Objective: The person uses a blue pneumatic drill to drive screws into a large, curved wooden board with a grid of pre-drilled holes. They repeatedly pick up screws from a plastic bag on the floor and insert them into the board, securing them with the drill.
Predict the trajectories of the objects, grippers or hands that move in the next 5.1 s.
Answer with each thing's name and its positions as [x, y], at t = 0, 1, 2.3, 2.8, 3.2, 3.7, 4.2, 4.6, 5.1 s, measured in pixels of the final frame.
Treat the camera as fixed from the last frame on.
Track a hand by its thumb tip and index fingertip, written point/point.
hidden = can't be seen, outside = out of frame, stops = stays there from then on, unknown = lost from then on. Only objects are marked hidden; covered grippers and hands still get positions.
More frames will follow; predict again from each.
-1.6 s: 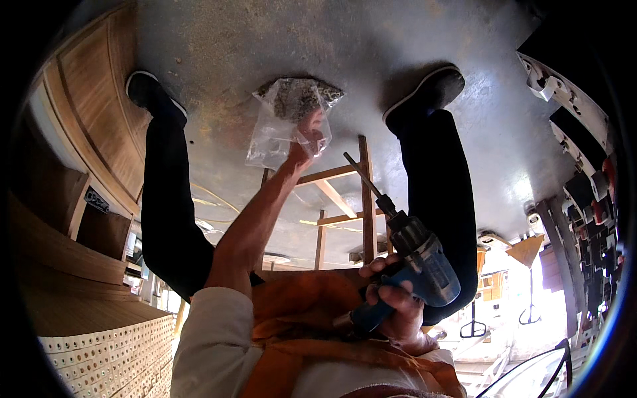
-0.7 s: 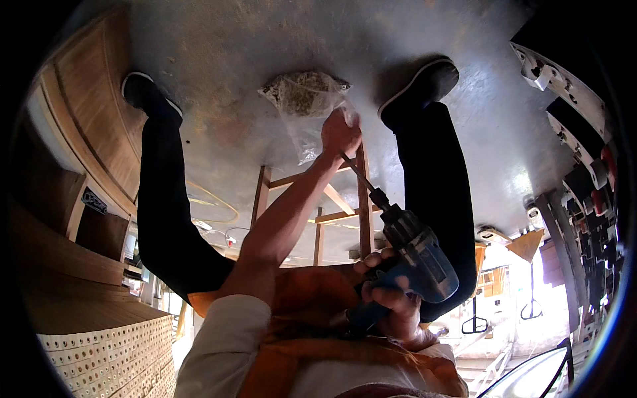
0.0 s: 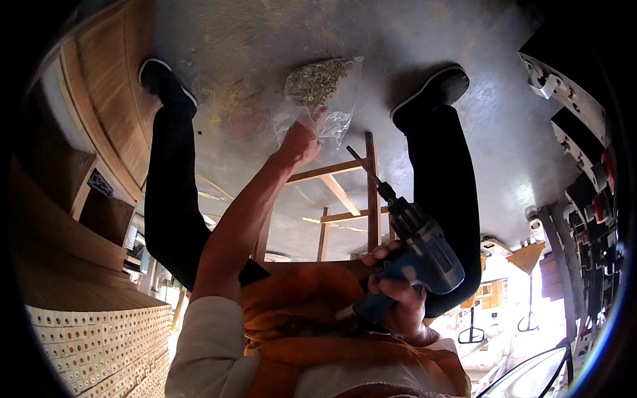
blue pneumatic drill: [425, 251] [425, 251] [402, 193] [392, 175] [300, 147] [319, 152] [326, 225] outside outside
clear plastic bag of screws: [318, 92] [317, 81] [304, 92] stops
handful of brass screws: hidden hidden [315, 370] [288, 360] [251, 330] [263, 333] [266, 333] [183, 329] [111, 353]
left hand: [315, 137]/[327, 110] [304, 94]/[306, 106] [323, 375]/[327, 372] [286, 357]/[294, 363] [236, 324]/[246, 327] [250, 328]/[262, 333] [259, 330]/[270, 332] [160, 332]/[171, 332] [87, 362]/[92, 360]
right hand: [386, 285]/[394, 243] [390, 279]/[395, 240] [361, 194]/[357, 180] [354, 176]/[351, 167] [272, 153]/[268, 153] [284, 158]/[279, 148] [294, 224]/[279, 212] [267, 376]/[247, 376] [221, 385]/[198, 377]

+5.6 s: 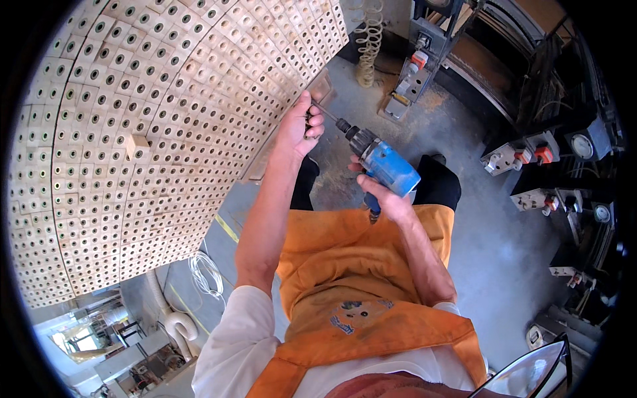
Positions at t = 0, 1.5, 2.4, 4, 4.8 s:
blue pneumatic drill: [385, 164] [368, 121] [388, 143] [367, 124] [388, 151]
handful of brass screws: [309, 120] [313, 167] [291, 118] [308, 144] [297, 120]
left hand: [304, 92]/[316, 97] [315, 146]/[325, 143] [288, 96]/[299, 97] [306, 127]/[315, 127] [298, 101]/[305, 103]
right hand: [361, 178]/[360, 158] [342, 134]/[340, 124] [362, 157]/[360, 145] [342, 135]/[342, 128] [363, 164]/[362, 153]

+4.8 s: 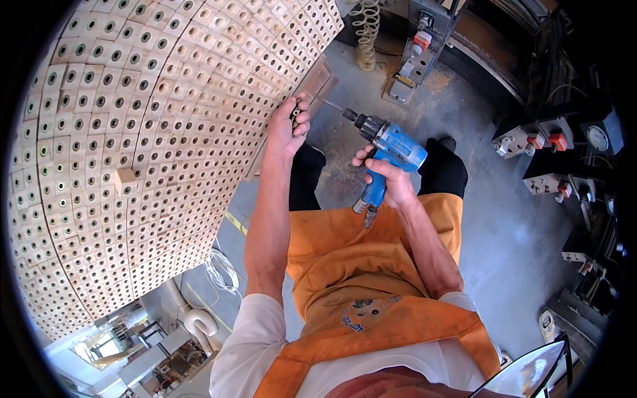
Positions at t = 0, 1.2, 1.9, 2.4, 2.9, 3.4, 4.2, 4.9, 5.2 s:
blue pneumatic drill: [395, 145] [374, 126] [377, 125] [389, 144] [369, 133] [365, 129] [381, 147] [363, 141] [361, 141]
handful of brass screws: [296, 116] [302, 105] [298, 133] [299, 118] [295, 114] [303, 143] [291, 127] [291, 121] [291, 135]
left hand: [294, 97]/[302, 97] [296, 82]/[305, 79] [294, 113]/[304, 110] [296, 95]/[305, 101] [286, 91]/[298, 88] [299, 121]/[310, 118] [284, 102]/[295, 108] [279, 99]/[291, 94] [288, 115]/[298, 110]
right hand: [369, 161]/[368, 149] [345, 138]/[346, 129] [350, 140]/[349, 130] [364, 161]/[362, 149] [342, 148]/[342, 138] [339, 146]/[340, 135] [357, 167]/[354, 154] [337, 156]/[336, 147] [333, 155]/[333, 145]

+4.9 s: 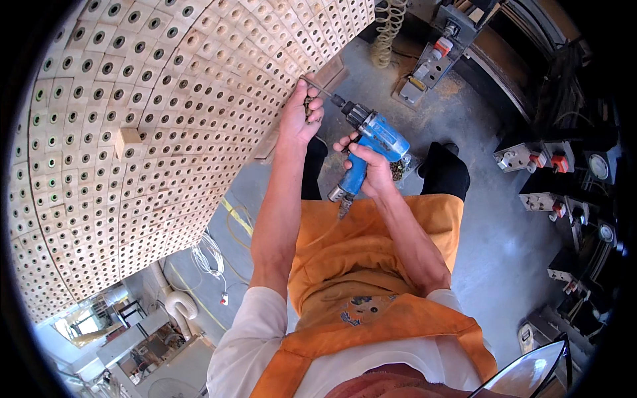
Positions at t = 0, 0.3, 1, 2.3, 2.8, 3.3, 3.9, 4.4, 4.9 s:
blue pneumatic drill: [380, 135] [379, 135] [384, 138] [376, 129] [421, 159] [425, 165] [437, 171] [410, 164] [399, 154]
handful of brass screws: [308, 105] [305, 120] [300, 126] [304, 131] [330, 149] [333, 179] [322, 122] [309, 101] [306, 101]
left hand: [299, 81]/[312, 78] [306, 98]/[317, 95] [298, 103]/[307, 102] [297, 109]/[308, 109] [324, 132]/[332, 128] [334, 156]/[341, 156] [328, 98]/[337, 102] [311, 75]/[322, 78] [310, 76]/[321, 78]
right hand: [353, 147]/[353, 137] [350, 145]/[350, 135] [355, 149]/[356, 138] [347, 141]/[347, 130] [398, 163]/[399, 154] [404, 168]/[405, 162] [408, 176]/[410, 160] [377, 175]/[377, 158] [366, 163]/[367, 148]

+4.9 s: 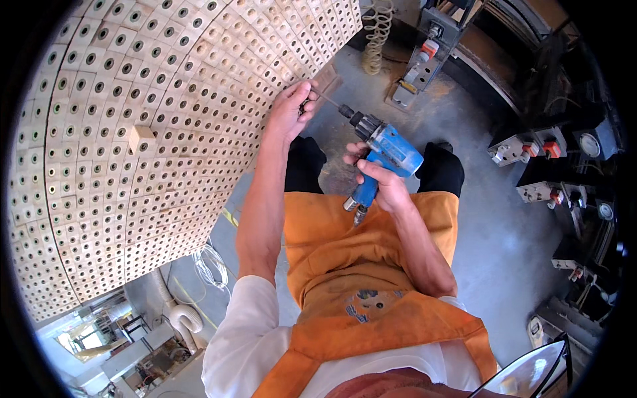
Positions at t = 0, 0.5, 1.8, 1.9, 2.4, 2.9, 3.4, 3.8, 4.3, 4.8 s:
blue pneumatic drill: [392, 148] [379, 124] [397, 134] [399, 135] [380, 118] [378, 113] [389, 123] [396, 137] [374, 126] [371, 122]
handful of brass screws: [303, 105] [306, 101] [298, 105] [300, 105] [301, 97] [305, 134] [290, 114] [299, 107] [298, 102] [301, 132]
left hand: [306, 82]/[316, 83] [303, 78]/[312, 74] [298, 80]/[308, 84] [303, 81]/[312, 85] [297, 76]/[308, 75] [305, 116]/[315, 114] [288, 90]/[298, 89] [297, 83]/[308, 88] [293, 80]/[305, 78] [300, 111]/[311, 109]
right hand: [361, 159]/[362, 145] [349, 137]/[350, 125] [369, 152]/[367, 138] [370, 152]/[368, 139] [350, 133]/[352, 121] [350, 130]/[350, 118] [358, 139]/[358, 126] [367, 154]/[366, 140] [345, 141]/[346, 128] [342, 140]/[342, 127]

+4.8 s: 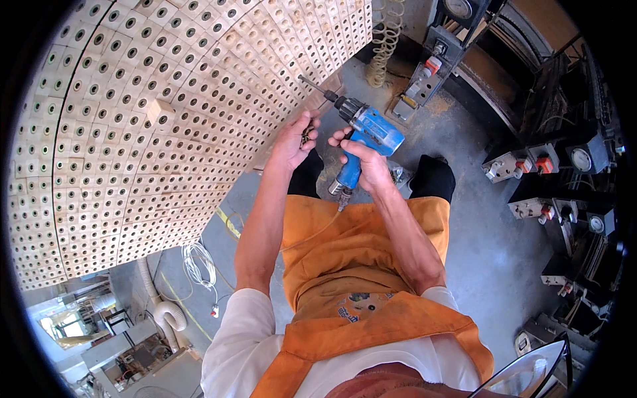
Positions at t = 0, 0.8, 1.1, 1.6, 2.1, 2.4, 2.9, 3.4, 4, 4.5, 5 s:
blue pneumatic drill: [373, 128] [387, 138] [378, 128] [374, 126] [397, 143] [398, 143] [384, 127] [381, 119] [399, 147] [378, 162] [356, 149]
handful of brass screws: [306, 134] [305, 101] [302, 103] [306, 140] [296, 111] [305, 104] [308, 94] [311, 114] [293, 126] [281, 124] [272, 120]
left hand: [306, 114]/[316, 114] [301, 77]/[313, 80] [294, 79]/[309, 81] [306, 117]/[316, 120] [297, 86]/[307, 84] [306, 76]/[316, 84] [303, 68]/[318, 66] [311, 91]/[320, 93] [292, 101]/[304, 101] [280, 93]/[292, 101] [263, 93]/[275, 87]
right hand: [345, 143]/[346, 131] [356, 152]/[357, 140] [347, 142]/[349, 130] [343, 139]/[344, 126] [366, 157]/[366, 142] [369, 159]/[368, 145] [353, 138]/[355, 126] [350, 131]/[352, 119] [366, 159]/[366, 145] [349, 174]/[344, 162] [324, 165]/[323, 151]

